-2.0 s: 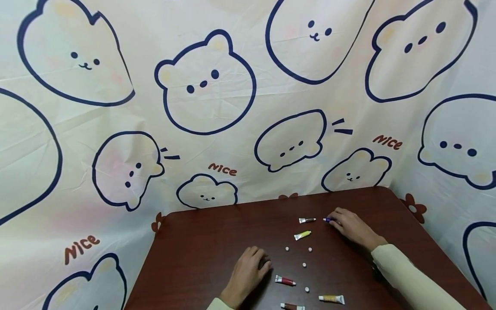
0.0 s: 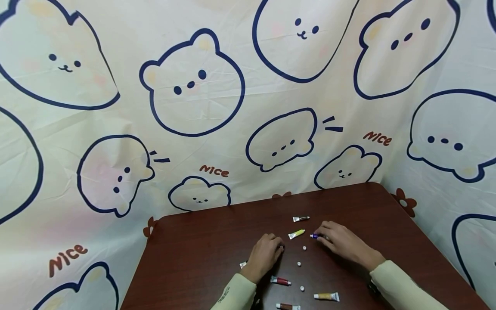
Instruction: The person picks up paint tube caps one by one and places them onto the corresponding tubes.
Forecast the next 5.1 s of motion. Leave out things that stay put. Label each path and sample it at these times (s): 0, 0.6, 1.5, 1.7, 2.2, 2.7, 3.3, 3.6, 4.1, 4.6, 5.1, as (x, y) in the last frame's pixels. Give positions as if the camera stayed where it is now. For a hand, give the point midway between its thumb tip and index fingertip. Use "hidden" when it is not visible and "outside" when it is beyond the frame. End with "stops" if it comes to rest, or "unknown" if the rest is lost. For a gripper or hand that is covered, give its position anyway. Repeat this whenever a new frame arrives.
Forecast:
purple paint tube: (315, 237) (311, 241) (306, 246) (305, 248) (303, 254) (301, 259) (300, 266) (299, 271) stops
small white tube cap: hidden hidden hidden (275, 258) (276, 263) (278, 268) (282, 271) (285, 273) stops
left hand: (278, 247) (275, 250) (271, 257) (271, 260) (272, 265) (274, 268) (278, 272) (281, 275) stops
right hand: (312, 238) (307, 243) (302, 248) (301, 249) (298, 255) (296, 262) (295, 269) (294, 272) (290, 273) stops

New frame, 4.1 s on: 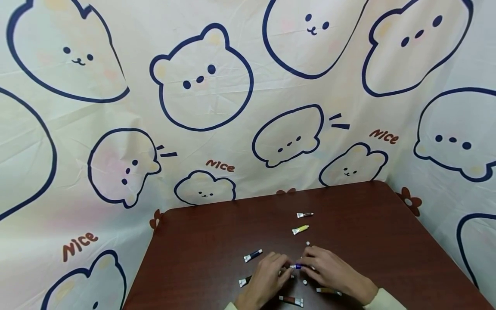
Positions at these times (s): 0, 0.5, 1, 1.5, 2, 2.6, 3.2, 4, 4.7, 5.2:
purple paint tube: (300, 267) (299, 268) (299, 267) (299, 266) (300, 266) (299, 266) (299, 266) (300, 265) (303, 263) (313, 260)
small white tube cap: (292, 267) (292, 268) (293, 267) (294, 266) (295, 265) (295, 266) (294, 266) (296, 264) (298, 263) (307, 260)
right hand: (294, 268) (293, 270) (294, 269) (294, 268) (295, 268) (295, 268) (294, 268) (295, 267) (298, 265) (307, 262)

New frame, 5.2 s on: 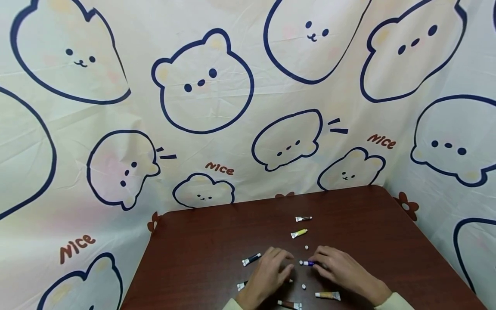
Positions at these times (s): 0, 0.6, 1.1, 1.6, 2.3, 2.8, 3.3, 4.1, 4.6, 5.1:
purple paint tube: (312, 263) (320, 263) (324, 262) (327, 262) (331, 265) (332, 265) (332, 265) (337, 265) stops
small white tube cap: (306, 263) (314, 262) (318, 262) (321, 262) (325, 266) stops
left hand: (288, 262) (287, 255) (286, 247) (286, 240) (285, 234) (288, 231) (290, 228) (296, 230) stops
right hand: (306, 265) (314, 264) (319, 264) (321, 266) (325, 268) (328, 268) (329, 269) (320, 265) (307, 273) (296, 284)

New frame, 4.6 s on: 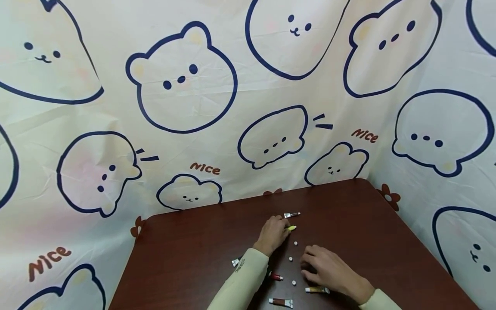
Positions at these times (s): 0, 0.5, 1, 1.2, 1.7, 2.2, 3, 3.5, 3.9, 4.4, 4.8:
bright yellow paint tube: (291, 228) (289, 227) (288, 228) (287, 227) (284, 232) (278, 238) (278, 248) (279, 252) (282, 253) stops
small white tube cap: (294, 282) (294, 282) (293, 282) (293, 281) hidden hidden (298, 254) (295, 251) (293, 252) stops
left hand: (284, 230) (282, 229) (282, 229) (280, 229) (277, 233) (270, 239) (271, 250) (272, 253) (275, 255) stops
right hand: (297, 270) (286, 282) (287, 285) (286, 284) (286, 270) (289, 261) (290, 255) (287, 253) (285, 254) stops

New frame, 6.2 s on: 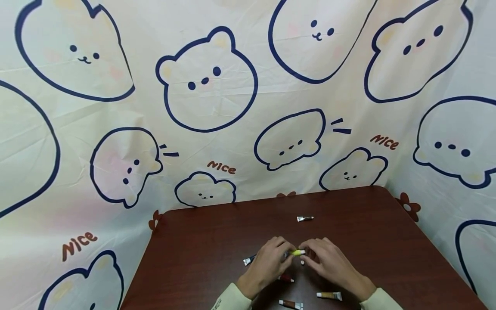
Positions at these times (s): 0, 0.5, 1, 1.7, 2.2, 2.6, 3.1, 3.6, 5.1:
bright yellow paint tube: (296, 252) (296, 254) (295, 253) (297, 253) (297, 252) (297, 251) (292, 248) (287, 245) (281, 245)
small white tube cap: (302, 251) (301, 253) (301, 252) (303, 253) (303, 251) (304, 250) (298, 247) (292, 244) (286, 244)
left hand: (290, 254) (290, 255) (289, 255) (290, 256) (291, 254) (290, 254) (286, 249) (281, 246) (274, 246)
right hand: (295, 254) (296, 255) (295, 254) (297, 255) (297, 252) (297, 251) (298, 250) (303, 246) (302, 247)

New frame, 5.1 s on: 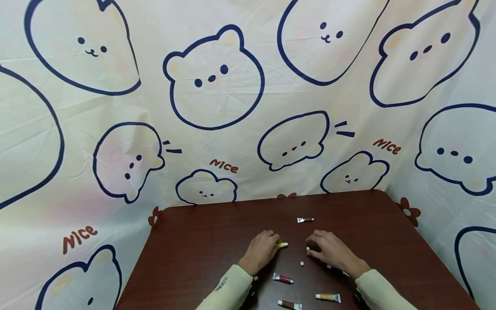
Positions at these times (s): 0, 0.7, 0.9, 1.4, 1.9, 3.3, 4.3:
small white tube cap: (308, 248) (308, 248) (308, 248) (307, 248) hidden (311, 254) (314, 256)
red paint tube: (283, 279) (283, 279) (283, 279) (283, 279) (283, 279) (286, 280) (290, 270)
left hand: (275, 246) (274, 247) (274, 247) (274, 248) (277, 249) (280, 280) (283, 270)
right hand: (302, 248) (301, 250) (301, 250) (301, 251) (302, 251) (305, 254) (305, 258)

